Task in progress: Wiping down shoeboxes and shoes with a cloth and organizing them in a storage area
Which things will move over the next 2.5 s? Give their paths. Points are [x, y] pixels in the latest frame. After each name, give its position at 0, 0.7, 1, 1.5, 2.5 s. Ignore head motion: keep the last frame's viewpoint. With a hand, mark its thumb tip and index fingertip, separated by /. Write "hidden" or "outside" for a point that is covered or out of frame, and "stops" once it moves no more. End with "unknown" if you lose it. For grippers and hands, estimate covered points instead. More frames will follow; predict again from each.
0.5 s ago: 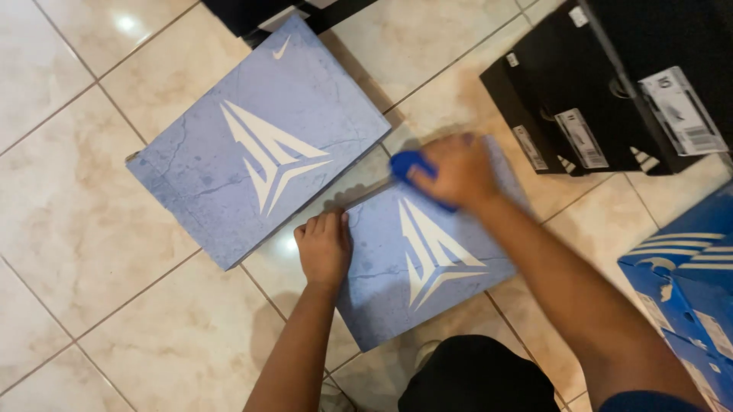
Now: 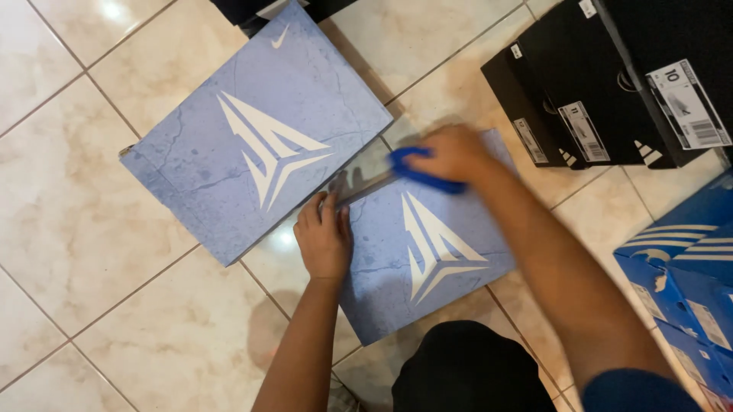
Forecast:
blue cloth: [421, 172] [420, 172] [423, 279] [500, 249] [448, 209]
light purple Nike JA shoebox: [428, 243] [394, 221] [394, 222] [419, 204] [391, 208]
left hand: [346, 209]/[334, 191] [296, 216]/[293, 217] [297, 217]/[295, 215] [327, 221]/[316, 212] [434, 233]/[437, 208]
right hand: [411, 163]/[423, 155] [393, 205]/[403, 158] [416, 318]/[403, 286] [523, 259]/[510, 252] [478, 252]/[476, 216]

